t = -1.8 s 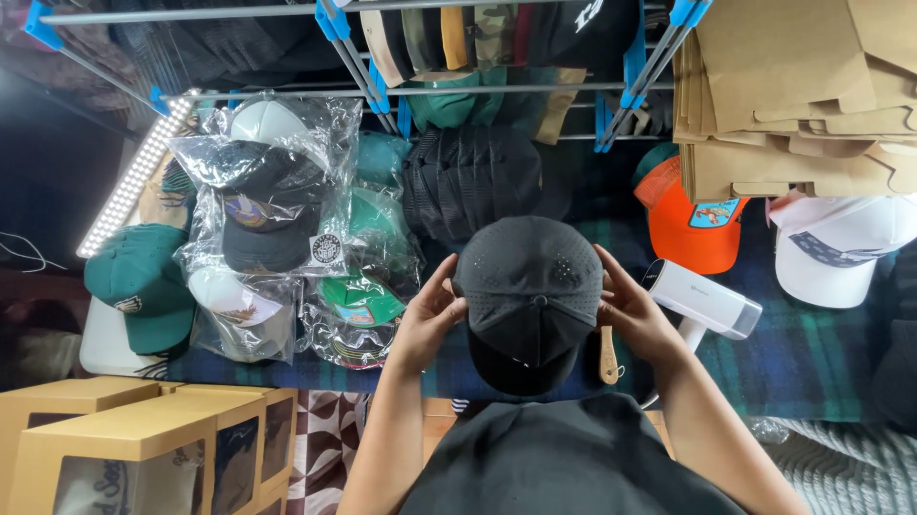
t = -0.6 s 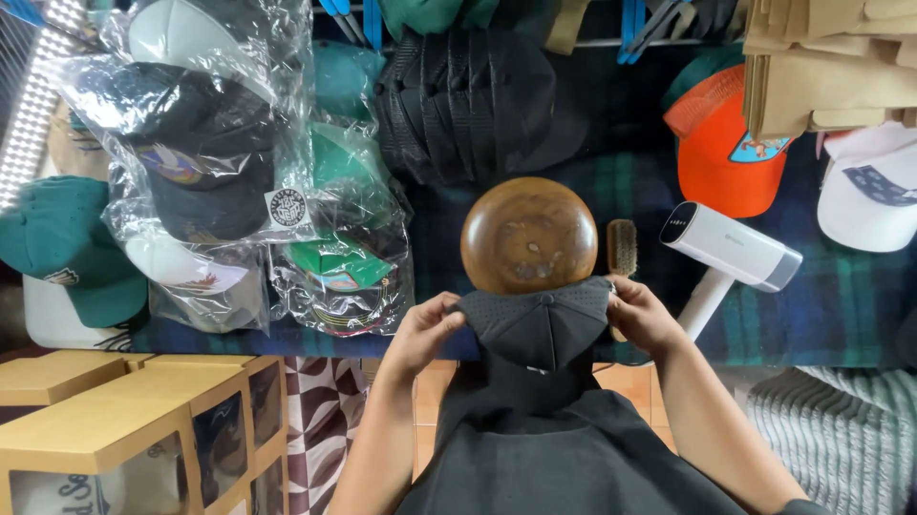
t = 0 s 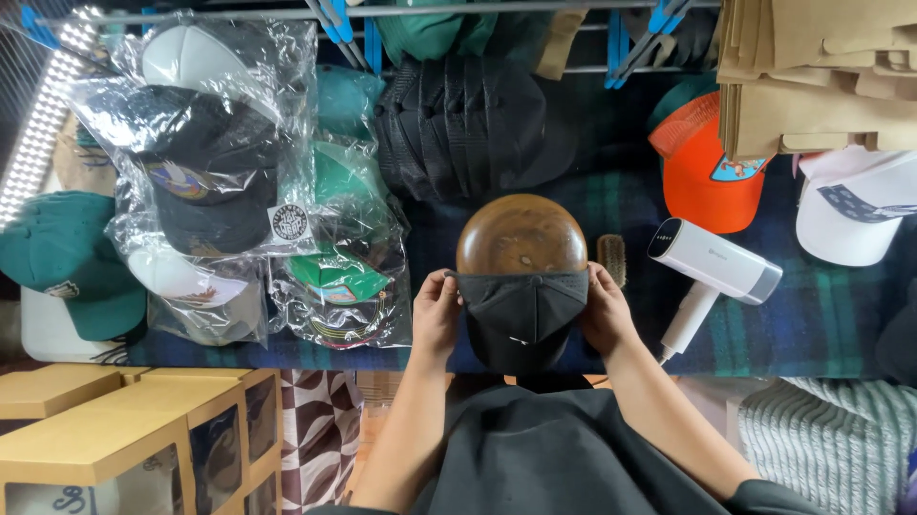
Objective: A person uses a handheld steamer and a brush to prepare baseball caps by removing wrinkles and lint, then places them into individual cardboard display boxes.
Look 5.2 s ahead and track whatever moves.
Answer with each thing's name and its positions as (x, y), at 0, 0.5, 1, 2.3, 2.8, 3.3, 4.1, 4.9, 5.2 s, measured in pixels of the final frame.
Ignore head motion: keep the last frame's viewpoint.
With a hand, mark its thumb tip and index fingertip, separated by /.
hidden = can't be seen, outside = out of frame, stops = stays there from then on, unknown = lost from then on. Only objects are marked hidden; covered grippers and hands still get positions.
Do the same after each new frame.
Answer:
left hand: (453, 277)/(458, 276) (448, 273)/(443, 265) (523, 284)/(443, 265) (449, 242)/(462, 218) (459, 223)/(487, 198) (456, 219)/(486, 200) (488, 251)/(464, 219) (489, 215)/(496, 197) (482, 209)/(501, 194)
right hand: (592, 270)/(582, 271) (592, 264)/(580, 272) (540, 271)/(581, 229) (594, 234)/(568, 211) (596, 219)/(558, 197) (594, 212)/(557, 201) (610, 220)/(595, 215) (559, 227)/(558, 196) (560, 226)/(557, 198)

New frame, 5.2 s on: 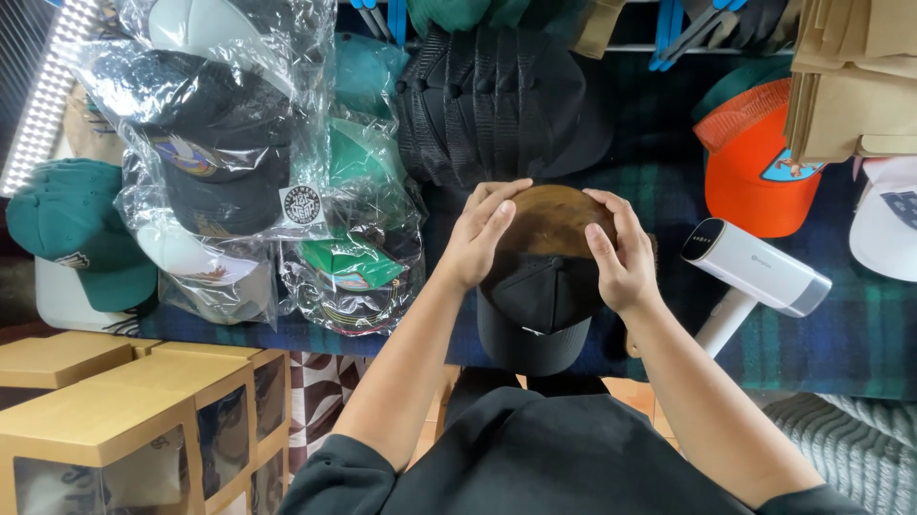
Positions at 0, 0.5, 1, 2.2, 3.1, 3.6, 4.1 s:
black cap with white monogram: (539, 308) (541, 309) (543, 309) (546, 309) (577, 310) (686, 307) (737, 369)
left hand: (508, 203)/(529, 186) (499, 197)/(530, 184) (487, 198)/(527, 185) (479, 194)/(519, 190) (494, 287)/(526, 288) (606, 282)/(643, 294) (702, 303)/(732, 318)
right hand: (593, 225)/(592, 194) (599, 212)/(589, 195) (628, 216)/(595, 197) (644, 203)/(596, 192) (663, 304)/(643, 277) (768, 307)/(738, 293) (852, 354)/(800, 346)

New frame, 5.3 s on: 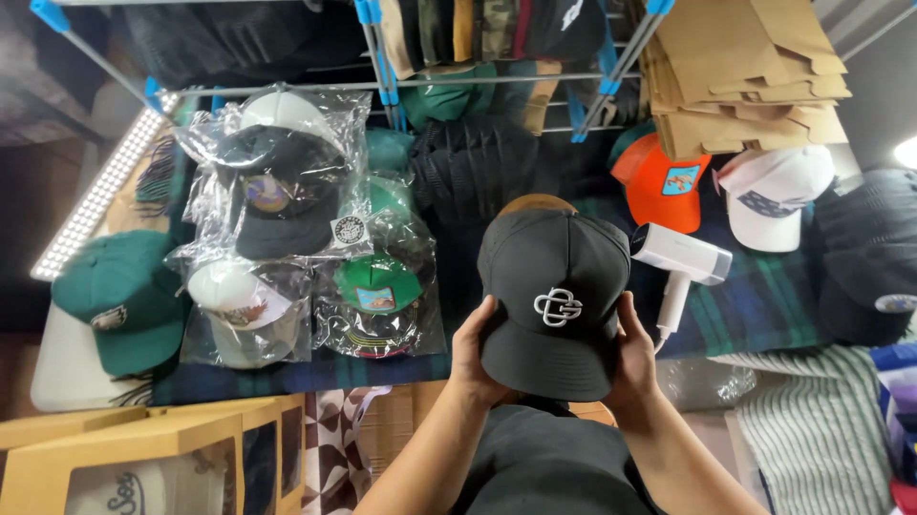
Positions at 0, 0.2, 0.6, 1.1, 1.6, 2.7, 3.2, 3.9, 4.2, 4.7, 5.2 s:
black cap with white monogram: (553, 303) (561, 295) (613, 261) (675, 289) (744, 325) hidden hidden hidden hidden hidden hidden
left hand: (496, 293)/(521, 297) (510, 290)/(534, 293) (581, 255)/(596, 256) (640, 308)/(640, 299) (726, 334)/(696, 308) (575, 354)/(562, 336) outside outside outside outside outside
right hand: (625, 291)/(580, 295) (633, 281)/(593, 287) (682, 273)/(657, 270) (712, 313)/(696, 289) (752, 365)/(762, 345) (621, 315)/(603, 308) (383, 494)/(363, 493) outside outside outside outside

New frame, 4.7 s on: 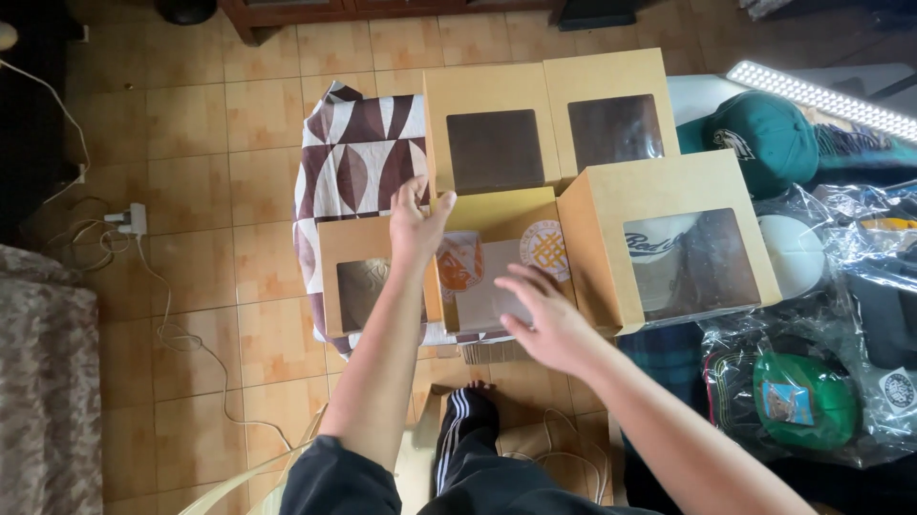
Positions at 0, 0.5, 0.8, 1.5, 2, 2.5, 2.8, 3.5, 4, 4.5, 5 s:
brown cardboard window box: (490, 129) (485, 133) (469, 137) (309, 216) (355, 265) (286, 190) (261, 95) (569, 365) outside outside outside
yellow box with orange round prints: (499, 257) (499, 257) (499, 257) (499, 257) (483, 264) (428, 161) (384, 118) (409, 118) hidden hidden hidden
left hand: (455, 201)/(426, 185) (459, 172)/(422, 166) (435, 167)/(410, 162) (309, 303)/(324, 258) (324, 358)/(360, 321) (276, 323)/(282, 271) (254, 198)/(277, 166) unknown
right hand: (505, 321)/(497, 286) (510, 346)/(504, 313) (511, 347)/(503, 314) (505, 357)/(494, 324) (529, 322)/(559, 281) (469, 242)/(463, 213) (414, 172)/(412, 153) (633, 393)/(604, 351) outside outside outside

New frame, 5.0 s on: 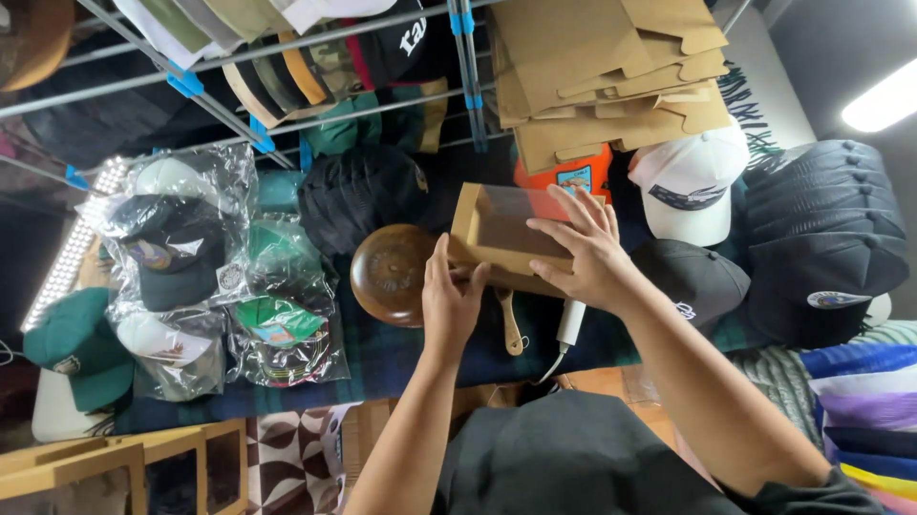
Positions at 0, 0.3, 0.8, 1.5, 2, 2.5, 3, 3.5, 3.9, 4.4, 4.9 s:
brown cardboard window box: (524, 240) (532, 231) (548, 227) (549, 224) (548, 225) (544, 225) (548, 222) (548, 224) (549, 225) (541, 225) (550, 247)
left hand: (484, 269)/(440, 237) (515, 275)/(497, 241) (530, 267)/(536, 248) (550, 265)/(560, 247) (540, 271)/(547, 251) (531, 267)/(543, 252) (532, 272)/(543, 245) (526, 292)/(539, 262) (538, 272)/(528, 240) (545, 294)/(548, 273) (536, 297)/(541, 286)
right hand: (533, 265)/(530, 221) (556, 263)/(546, 219) (571, 260)/(566, 213) (578, 243)/(575, 205) (568, 266)/(577, 207) (569, 257)/(572, 205) (572, 262)/(575, 203) (569, 258)/(574, 201) (577, 266)/(578, 206) (551, 273)/(552, 196) (556, 281)/(547, 195)

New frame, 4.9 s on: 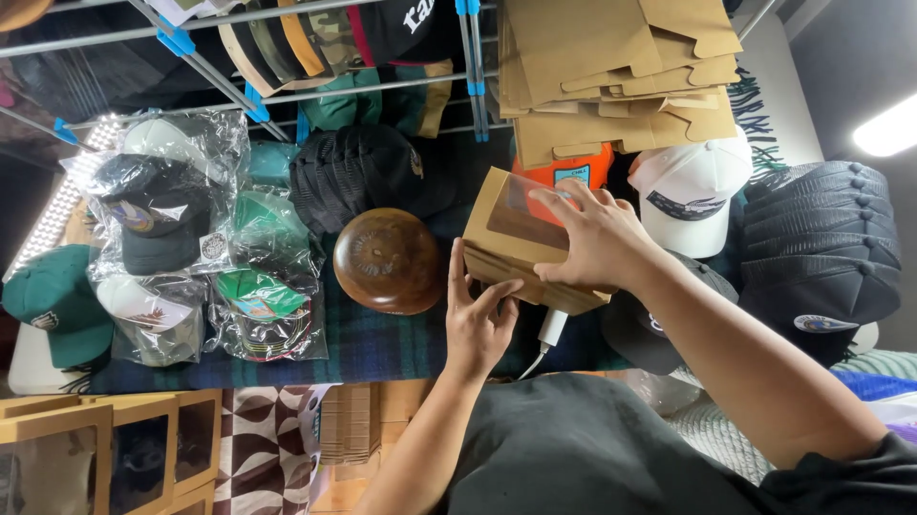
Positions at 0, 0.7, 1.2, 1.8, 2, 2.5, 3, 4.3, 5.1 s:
black cap with white monogram: (662, 318) (662, 318) (667, 302) (734, 237) (701, 264) (600, 315) (524, 330) (481, 325) (491, 302)
brown cardboard window box: (533, 243) (551, 299) (535, 266) (530, 276) (535, 265) (510, 257) (530, 291) (495, 316) (496, 314)
left hand: (513, 293)/(520, 283) (504, 285)/(507, 266) (476, 265)/(495, 219) (463, 283)/(482, 234) (470, 276)/(489, 221) (464, 273)/(493, 215) (464, 290)/(500, 241) (416, 306)/(420, 265) (446, 342)/(445, 302)
right hand: (536, 278)/(536, 190) (556, 229)/(522, 201) (606, 336)/(619, 318) (762, 321)/(763, 313) (765, 348)/(777, 340) (715, 393)/(676, 373) (591, 372)/(554, 365) (565, 327)/(561, 276) (569, 357)/(547, 310)

